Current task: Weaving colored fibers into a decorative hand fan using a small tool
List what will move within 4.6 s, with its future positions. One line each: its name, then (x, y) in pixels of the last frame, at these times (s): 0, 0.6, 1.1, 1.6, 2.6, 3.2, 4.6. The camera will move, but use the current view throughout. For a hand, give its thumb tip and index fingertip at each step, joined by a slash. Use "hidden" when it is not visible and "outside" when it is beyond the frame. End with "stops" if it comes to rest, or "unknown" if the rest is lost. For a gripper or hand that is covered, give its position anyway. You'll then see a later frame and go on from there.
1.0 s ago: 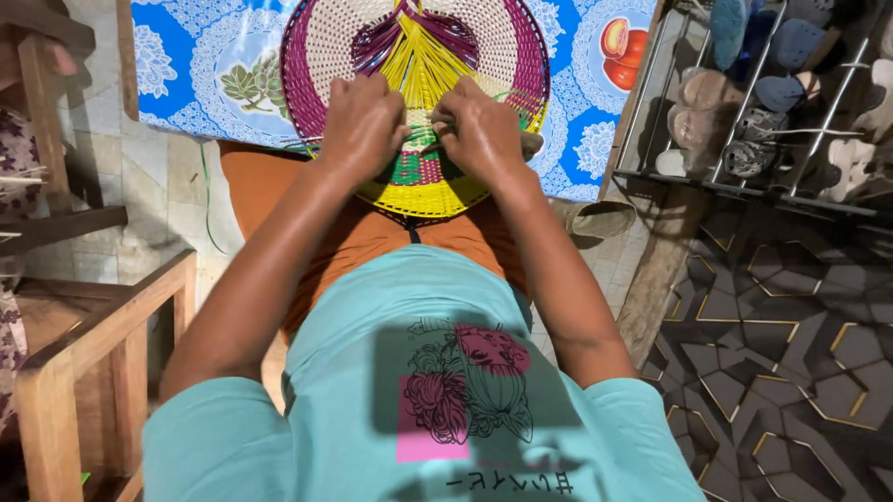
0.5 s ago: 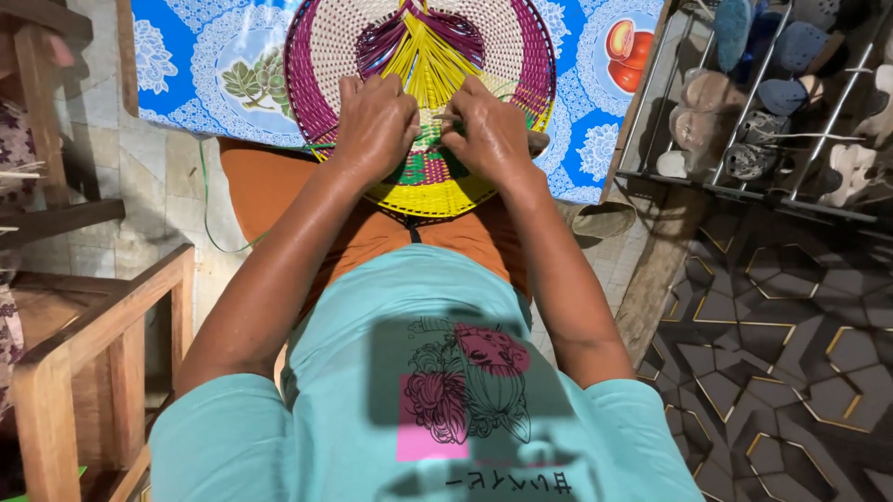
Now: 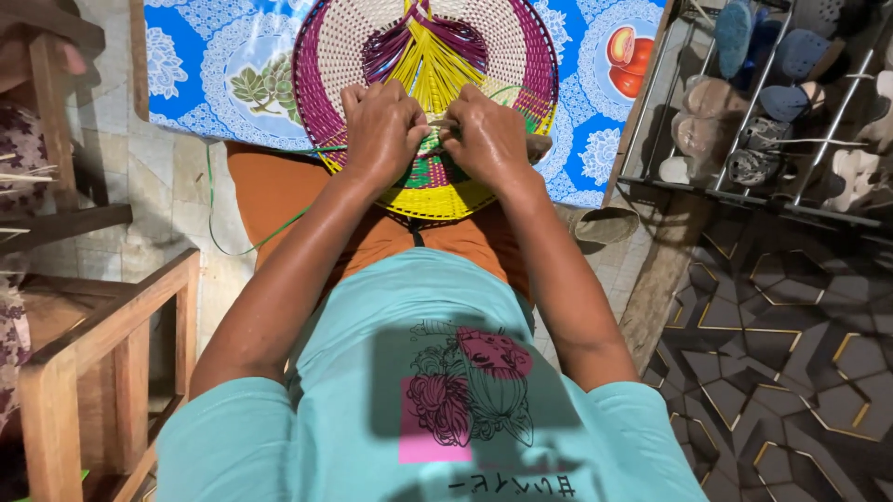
round multicolored woven hand fan: (426, 89) (426, 88) (424, 85) (427, 84) (456, 70) (411, 93) (411, 94)
small wooden-handled knife: (522, 139) (521, 138) (509, 153) (511, 150) (591, 176) (516, 156) (605, 155)
long green fiber strip: (324, 149) (324, 150) (327, 152) (328, 151) (437, 139) (320, 153) (455, 133)
left hand: (431, 127)/(416, 130) (427, 131)/(418, 131) (425, 129)/(422, 121) (422, 128)/(414, 124) (388, 123)/(378, 123) (427, 169)/(420, 102) (420, 175)/(418, 106)
right hand: (449, 134)/(452, 133) (449, 133)/(453, 128) (456, 127)/(458, 124) (466, 127)/(469, 119) (562, 142)/(559, 137) (474, 142)/(481, 128) (539, 121)/(544, 130)

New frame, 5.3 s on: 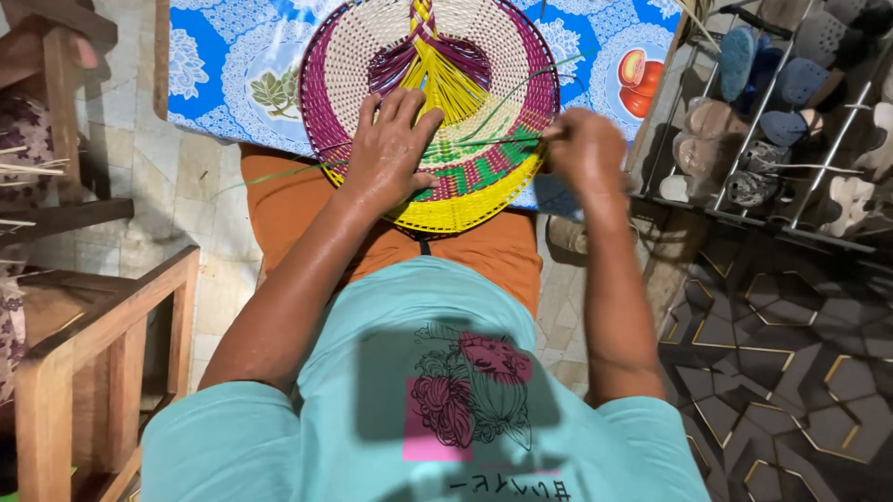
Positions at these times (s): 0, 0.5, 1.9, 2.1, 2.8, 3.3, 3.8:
small wooden-handled knife: (607, 169) (517, 162) (620, 156) (551, 165) (534, 156) (651, 162) (634, 201)
long green fiber strip: (481, 142) (445, 164) (581, 162) (533, 226) (595, 126) (582, 124) (576, 127)
left hand: (431, 186)/(436, 117) (432, 183)/(436, 117) (435, 184)/(438, 117) (425, 152)/(430, 108) (390, 143)/(405, 111) (393, 143)/(408, 110) (391, 134)/(400, 120)
right hand: (556, 131)/(549, 130) (476, 150)/(481, 141) (585, 122)/(580, 114) (510, 150)/(499, 134) (489, 147)/(481, 143) (617, 122)/(615, 122) (568, 166)/(572, 166)

